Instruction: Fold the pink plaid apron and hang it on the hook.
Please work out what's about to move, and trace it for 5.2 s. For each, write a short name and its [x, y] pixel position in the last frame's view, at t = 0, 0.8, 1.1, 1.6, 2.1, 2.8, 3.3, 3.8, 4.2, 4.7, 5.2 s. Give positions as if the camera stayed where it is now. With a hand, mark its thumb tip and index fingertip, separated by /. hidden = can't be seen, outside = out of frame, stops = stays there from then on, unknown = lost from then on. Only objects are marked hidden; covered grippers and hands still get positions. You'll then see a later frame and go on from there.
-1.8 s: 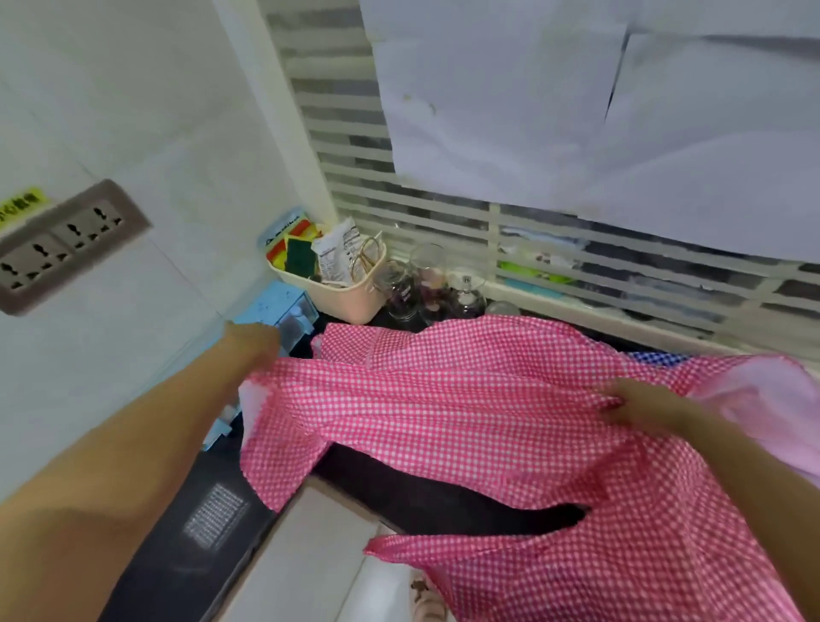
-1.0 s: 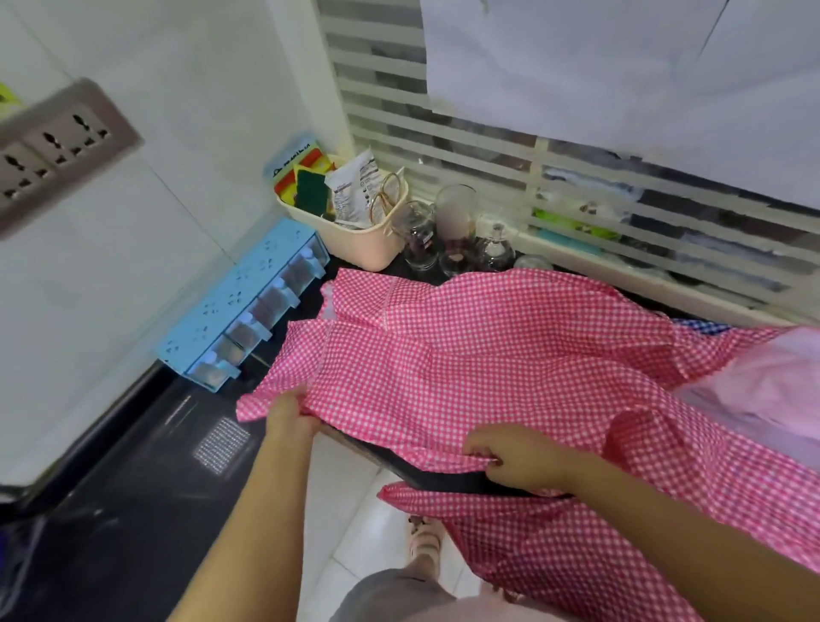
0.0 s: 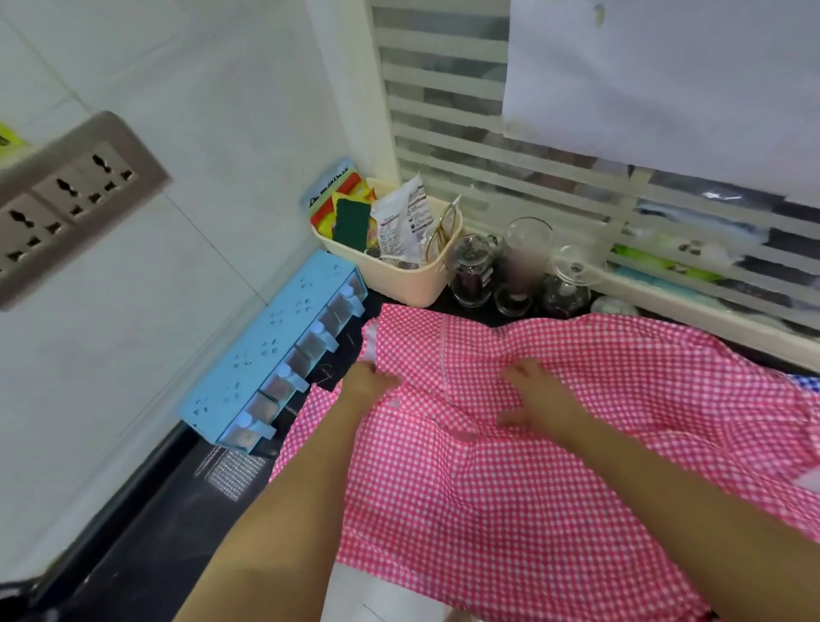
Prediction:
pink plaid apron: [602, 475] [588, 474] [598, 462] [596, 446] [631, 457] [657, 525] [648, 495] [640, 483] [708, 520] [781, 585] [723, 552]
left hand: [399, 379]/[389, 374] [382, 363]/[375, 367] [397, 333]/[391, 343] [375, 306]/[363, 324] [348, 367]/[343, 373] [554, 476]/[510, 407] [559, 500]/[529, 402] [719, 569]/[650, 473] [752, 617]/[663, 493] outside/[652, 518] outside/[659, 522]
right hand: [495, 417]/[497, 369] [506, 393]/[511, 392] [488, 425]/[470, 410] [447, 461]/[409, 439] [543, 467]/[543, 430] [734, 432]/[772, 391] outside outside outside outside outside

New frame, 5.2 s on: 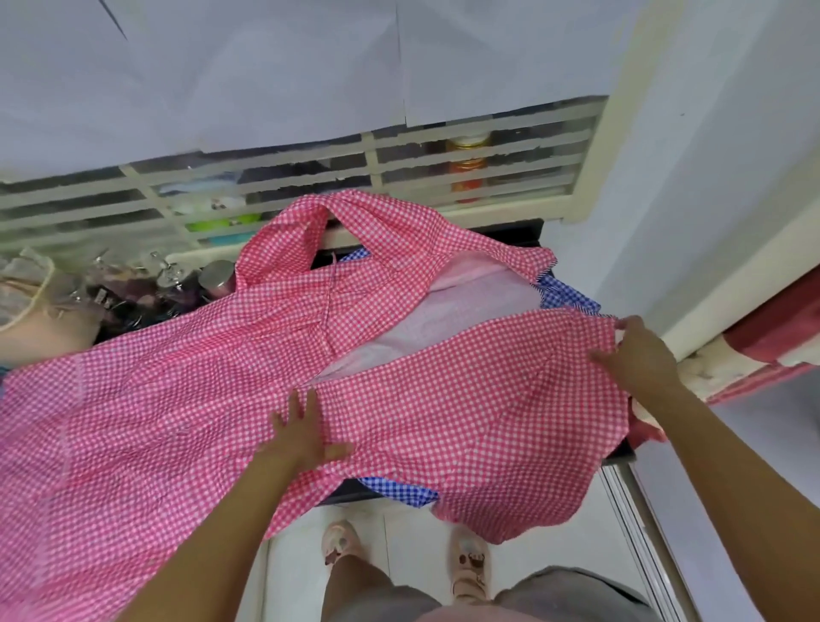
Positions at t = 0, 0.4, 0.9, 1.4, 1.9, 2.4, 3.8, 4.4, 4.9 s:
pink plaid apron: [307, 378] [309, 388] [303, 377] [329, 360] [343, 363] [321, 399] [290, 465] [284, 489] [292, 477]
left hand: [353, 447]/[306, 391] [373, 395]/[349, 363] [361, 409]/[351, 340] [410, 392]/[415, 362] [469, 431]/[453, 374] [473, 556]/[449, 538] outside outside outside
right hand: [586, 355]/[615, 333] [500, 287]/[487, 267] [492, 303]/[482, 306] [593, 383]/[600, 412] [509, 525]/[517, 516] [517, 587]/[530, 587] outside outside outside

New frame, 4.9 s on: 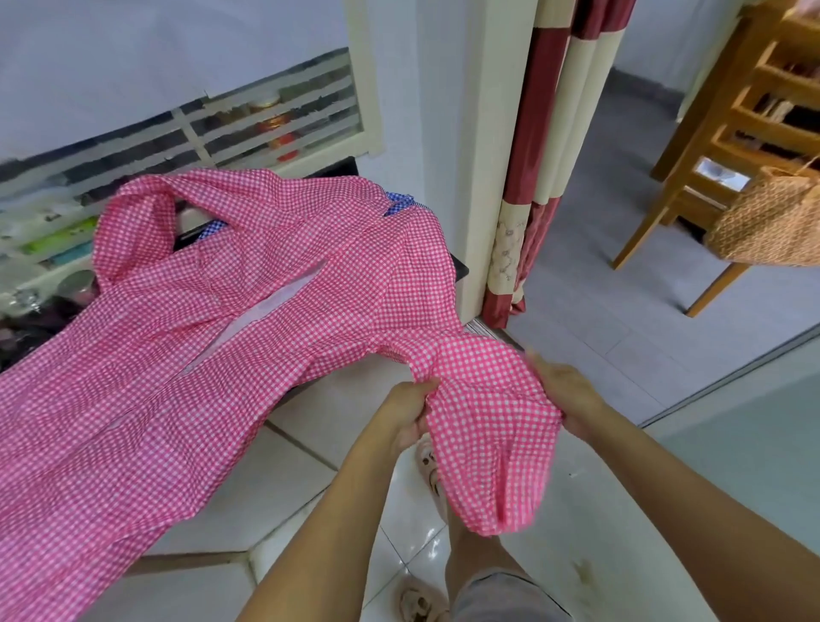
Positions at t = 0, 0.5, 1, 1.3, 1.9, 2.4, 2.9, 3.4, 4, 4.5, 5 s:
pink plaid apron: [224, 340] [209, 353] [168, 329] [209, 303] [234, 287] [241, 300] [244, 327] [238, 323] [255, 284] [248, 249] [244, 297]
left hand: [442, 382]/[453, 387] [377, 349]/[386, 346] [358, 307]/[322, 247] [349, 277]/[336, 277] [321, 249]/[324, 250] [264, 313]/[256, 308] [233, 301]/[228, 300] [238, 322]/[240, 344] [209, 172]/[197, 198] [191, 88]/[188, 77] [315, 294]/[327, 277]
right hand: [515, 348]/[511, 373] [485, 293]/[485, 277] [365, 185]/[361, 191] [364, 199]/[351, 194] [364, 225]/[338, 201] [338, 164]/[337, 177] [340, 198]/[346, 206] [331, 196]/[335, 182] [312, 237]/[298, 232] [308, 222]/[305, 219] [357, 172]/[357, 203]

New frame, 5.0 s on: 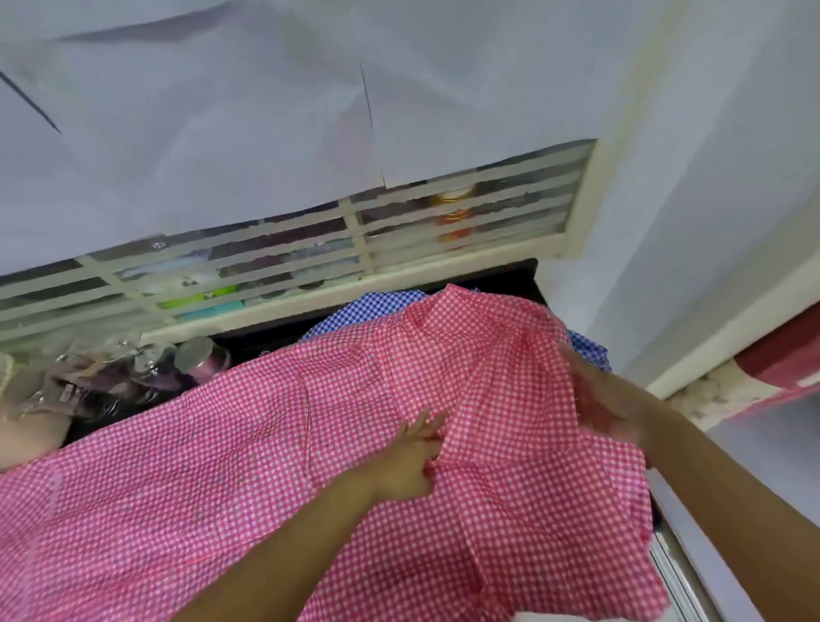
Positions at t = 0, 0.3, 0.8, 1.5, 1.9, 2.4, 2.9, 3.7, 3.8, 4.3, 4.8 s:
pink plaid apron: [346, 468] [340, 466] [342, 477] [359, 458] [367, 450] [331, 492] [277, 509] [225, 544] [224, 544] [237, 535] [276, 514]
left hand: [432, 478]/[454, 448] [468, 462]/[480, 429] [433, 481]/[466, 471] [392, 340]/[390, 348] [381, 344]/[379, 342] [333, 425]/[324, 402] outside outside outside [31, 558]/[55, 525] [124, 605]/[165, 566]
right hand: [551, 347]/[533, 378] [543, 382]/[539, 384] [626, 501]/[600, 489] [455, 302]/[459, 310] [494, 268]/[494, 275] [409, 420]/[398, 385] [302, 512]/[321, 466] [199, 566]/[227, 503] [198, 566]/[228, 503] [138, 550]/[181, 514] [172, 540]/[154, 556]

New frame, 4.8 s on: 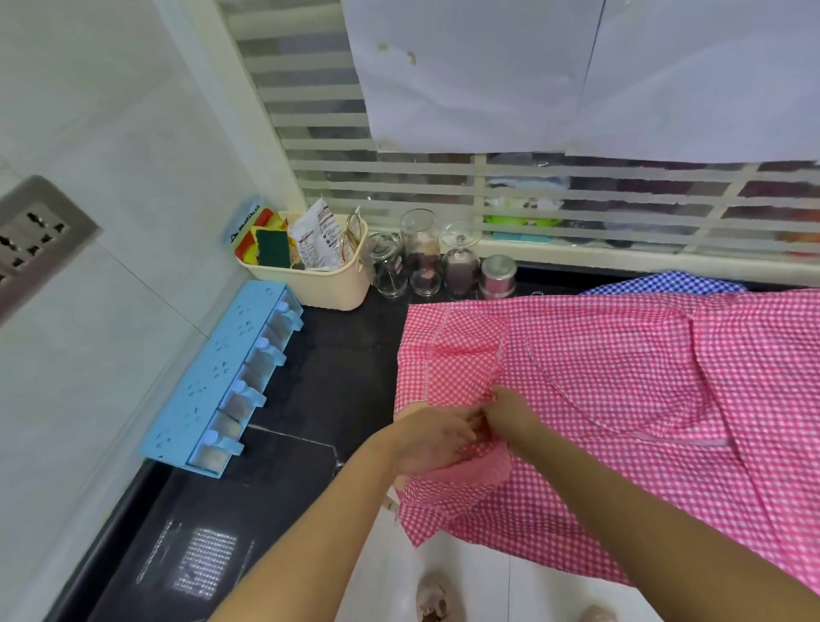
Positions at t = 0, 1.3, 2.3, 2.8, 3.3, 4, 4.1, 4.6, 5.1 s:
pink plaid apron: [615, 423] [778, 451] [774, 459] [739, 456] [745, 459] [739, 466] [742, 468] [734, 480] [766, 469]
left hand: [476, 435]/[482, 423] outside/[761, 357] [651, 484]/[653, 445] [631, 547]/[641, 460] [634, 542]/[645, 467] [610, 556]/[638, 463] [619, 558]/[641, 465] [599, 467]/[608, 455] [612, 455]/[606, 463]
right hand: [485, 407]/[470, 412] outside [721, 537]/[717, 539] [606, 566]/[584, 590] [588, 574]/[594, 586] outside outside [620, 603]/[665, 604] [629, 564]/[647, 497]

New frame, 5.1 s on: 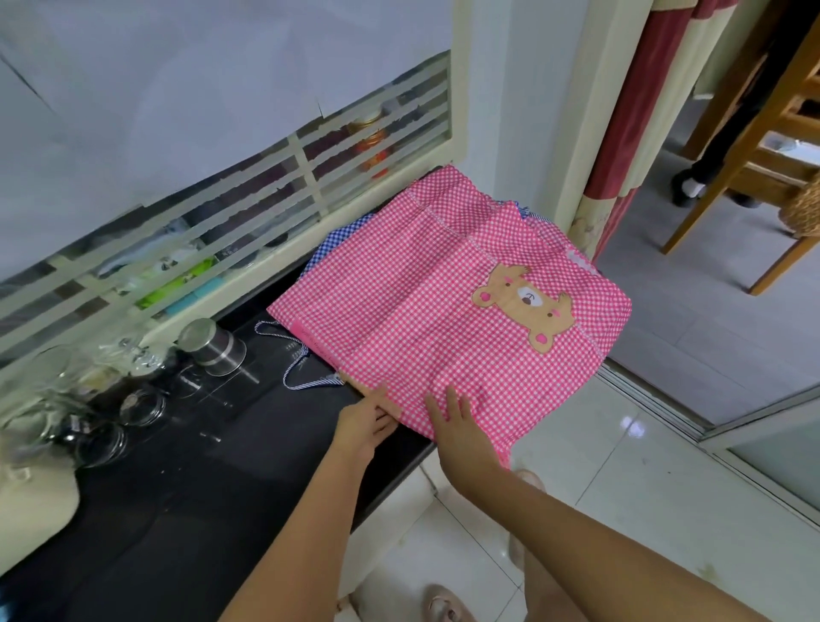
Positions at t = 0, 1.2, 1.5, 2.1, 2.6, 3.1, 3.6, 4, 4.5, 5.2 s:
pink plaid apron: [455, 308] [386, 381] [416, 359] [437, 334] [438, 323] [427, 334] [431, 332] [442, 336] [476, 326] [442, 281]
left hand: [390, 386]/[394, 394] [138, 372]/[145, 357] [257, 237]/[243, 237] [426, 247]/[388, 235] [438, 265]/[402, 234] [525, 357]/[509, 319] [526, 352]/[508, 305] [524, 346]/[505, 298] [544, 306]/[505, 275] [392, 281]/[441, 315]
right hand: [458, 439]/[431, 388] [490, 415]/[449, 424] [545, 372]/[531, 377] [561, 324]/[560, 330] [533, 300]/[544, 299] [526, 309]/[525, 303] [548, 358]/[534, 383] [546, 365]/[527, 376] [597, 328]/[577, 317] [475, 234]/[473, 237]

